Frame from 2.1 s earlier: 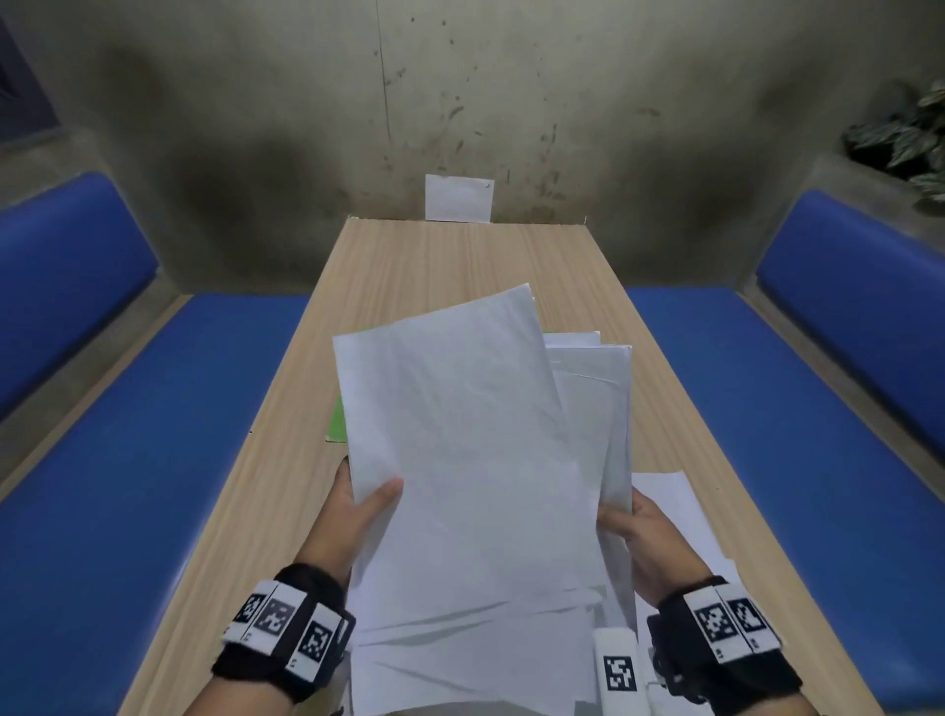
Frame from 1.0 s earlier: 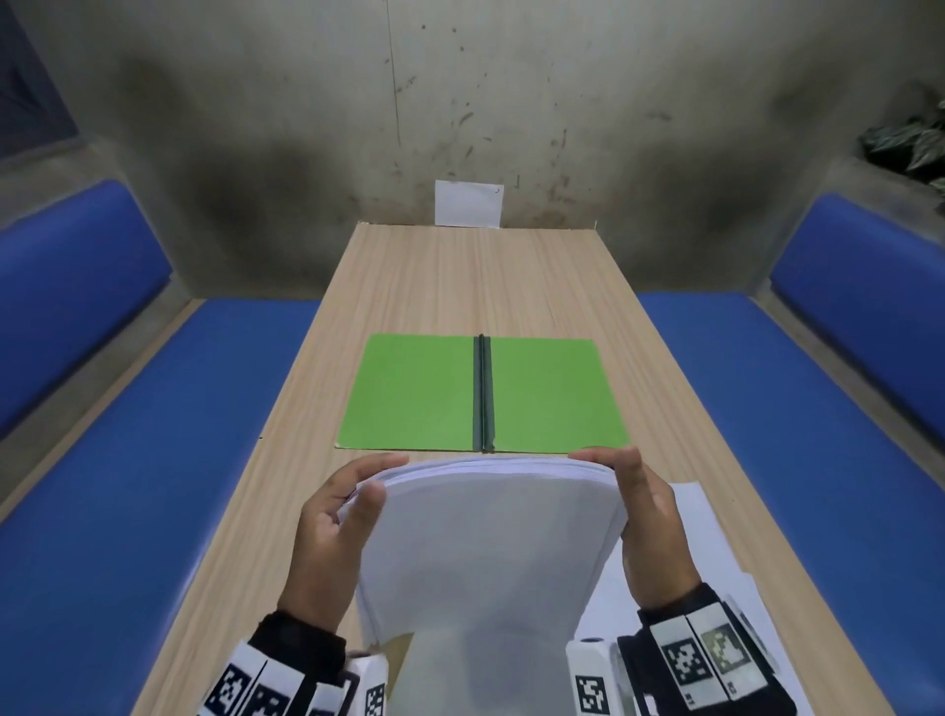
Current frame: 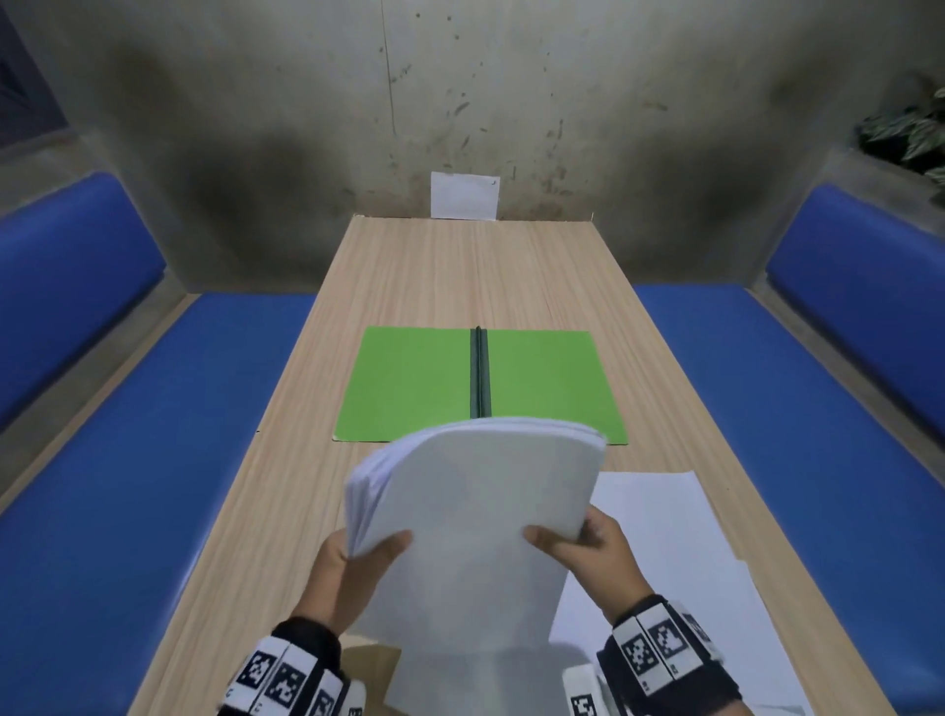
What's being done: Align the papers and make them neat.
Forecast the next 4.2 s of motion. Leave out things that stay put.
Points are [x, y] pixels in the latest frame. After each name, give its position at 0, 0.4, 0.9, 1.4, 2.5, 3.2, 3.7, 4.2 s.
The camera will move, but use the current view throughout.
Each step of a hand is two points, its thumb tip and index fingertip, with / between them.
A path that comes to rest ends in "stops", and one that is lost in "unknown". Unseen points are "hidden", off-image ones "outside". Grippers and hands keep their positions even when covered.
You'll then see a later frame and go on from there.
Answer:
thick stack of white papers: [472, 528] [288, 516] [312, 547] [330, 555] [348, 560] [468, 545] [492, 501] [478, 535]
loose white paper sheet: [475, 685] [514, 631] [586, 591] [622, 569] [581, 616] hidden hidden hidden
loose white paper sheet: [656, 543] [656, 543] [656, 543] [666, 581] hidden hidden hidden hidden
left hand: [409, 533]/[401, 536] [256, 542]/[244, 537] [275, 566]/[256, 563] [292, 570]/[277, 558] [300, 575]/[290, 568] [420, 564]/[415, 542] [430, 535]/[379, 490] [382, 465]/[394, 482]
right hand: [528, 531]/[531, 513] [564, 611]/[592, 545] [672, 565]/[682, 565] [698, 598]/[699, 594] [648, 598]/[640, 588] [572, 524]/[540, 507] [538, 536]/[545, 515] [578, 433]/[560, 461]

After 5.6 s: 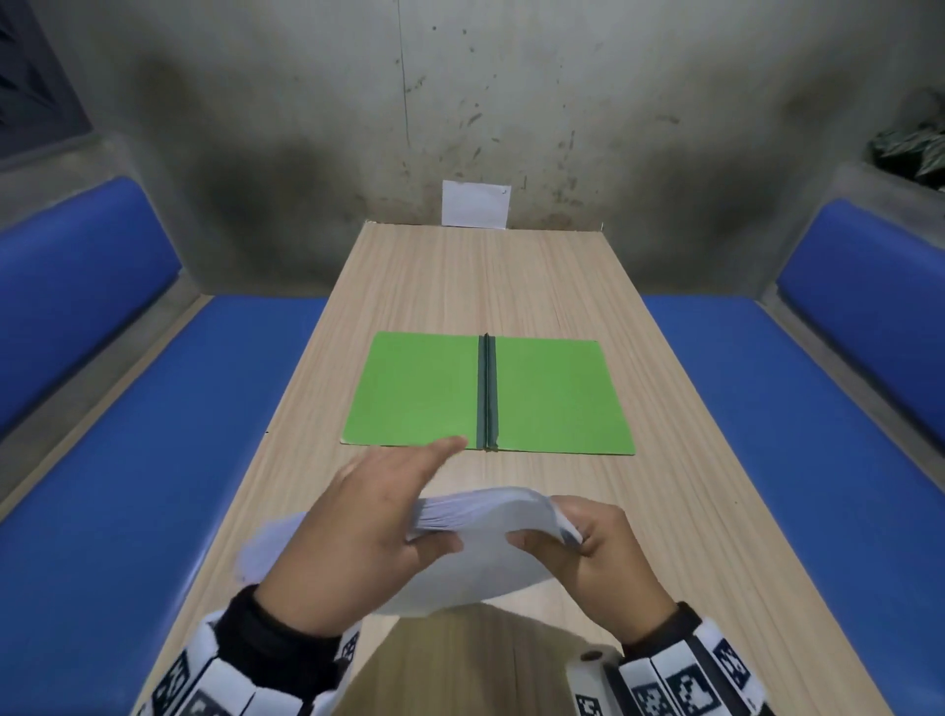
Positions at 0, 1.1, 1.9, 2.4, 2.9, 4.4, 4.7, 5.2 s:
thick stack of white papers: [450, 549] [495, 516] [496, 526] [504, 519] [493, 523] [488, 538] [534, 551] [503, 543]
left hand: [471, 536]/[474, 440] [448, 531]/[406, 490] [389, 464]/[378, 472] [408, 514]/[387, 454] [414, 521]/[394, 483] [408, 523]/[347, 457] [507, 519]/[513, 489] [439, 524]/[439, 501]
right hand: [515, 527]/[507, 529] [544, 533]/[569, 501] [602, 496]/[604, 506] [581, 533]/[582, 516] [560, 528]/[588, 502] [583, 505]/[566, 491] [548, 514]/[529, 503] [563, 541]/[560, 498]

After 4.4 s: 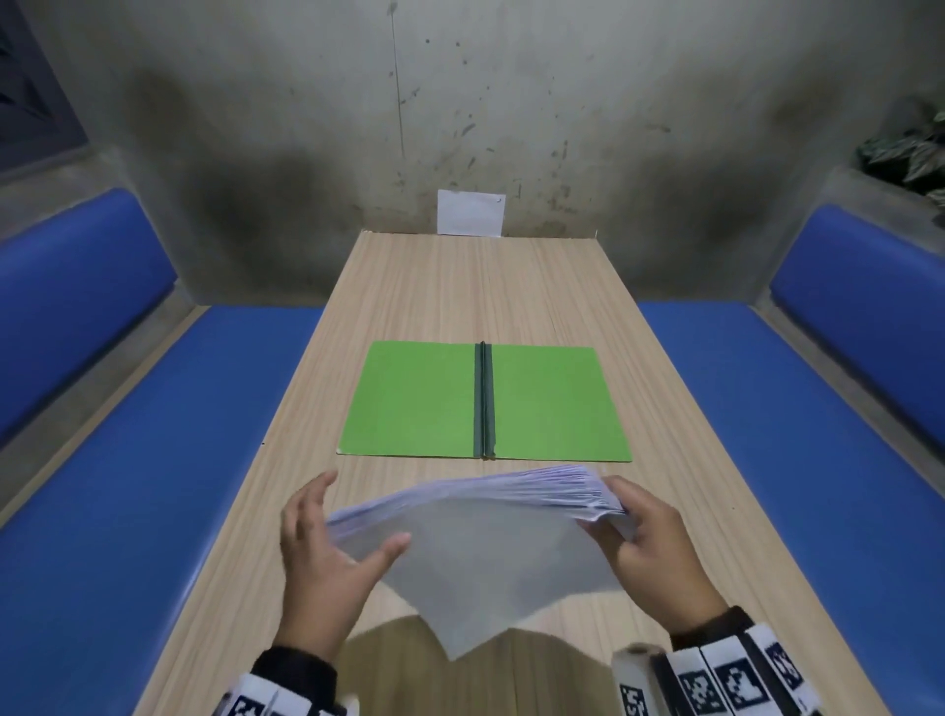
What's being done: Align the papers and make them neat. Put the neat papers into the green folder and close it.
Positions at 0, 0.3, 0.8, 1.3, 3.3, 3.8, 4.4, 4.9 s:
thick stack of white papers: [484, 549] [530, 562] [499, 555] [495, 567] hidden hidden hidden [543, 552]
green folder: [484, 400] [484, 400] [484, 400] [484, 400] [484, 400] hidden hidden [455, 560]
left hand: [404, 535]/[342, 469] [503, 531]/[508, 500] [435, 536]/[435, 512] [445, 567]/[438, 535] unknown
right hand: [579, 514]/[562, 501] [544, 525]/[525, 514] [559, 552]/[556, 508] [545, 573]/[541, 538] unknown

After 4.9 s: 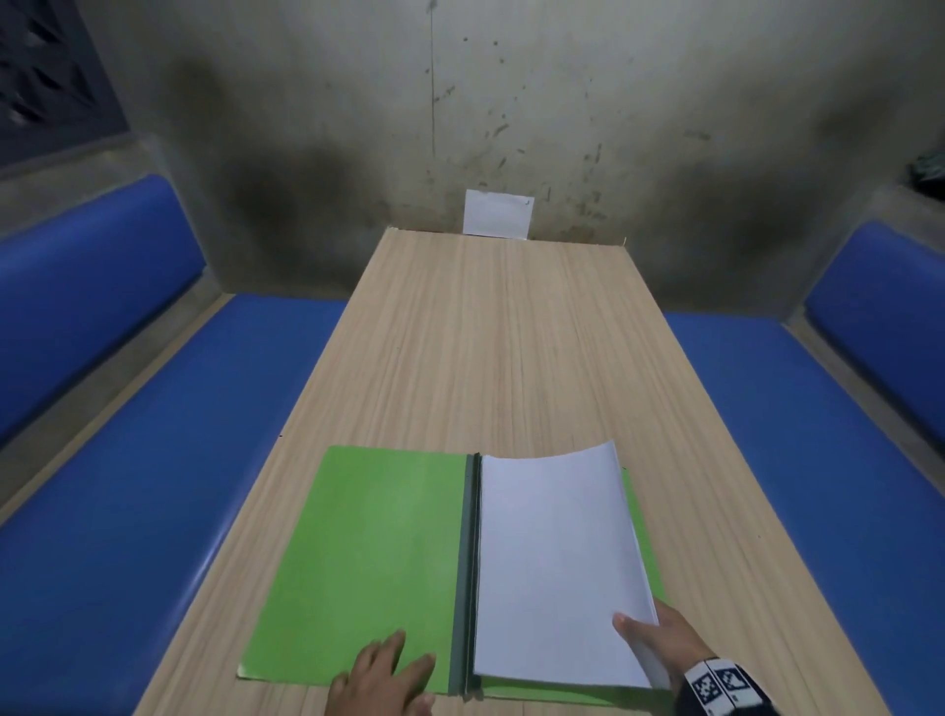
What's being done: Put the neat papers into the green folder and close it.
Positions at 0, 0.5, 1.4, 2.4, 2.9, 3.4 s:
green folder: [467, 570] [466, 572] [573, 561] [559, 572] [436, 541] [394, 551]
left hand: outside/[440, 651] [307, 628]/[250, 620] [545, 596]/[542, 583] [476, 621]/[465, 595] [344, 594]/[340, 568] [299, 615]/[292, 589]
right hand: [598, 624]/[609, 606] [652, 643]/[646, 614] [662, 636]/[658, 619] [616, 648]/[652, 643] [520, 613]/[518, 598] [472, 614]/[486, 592]

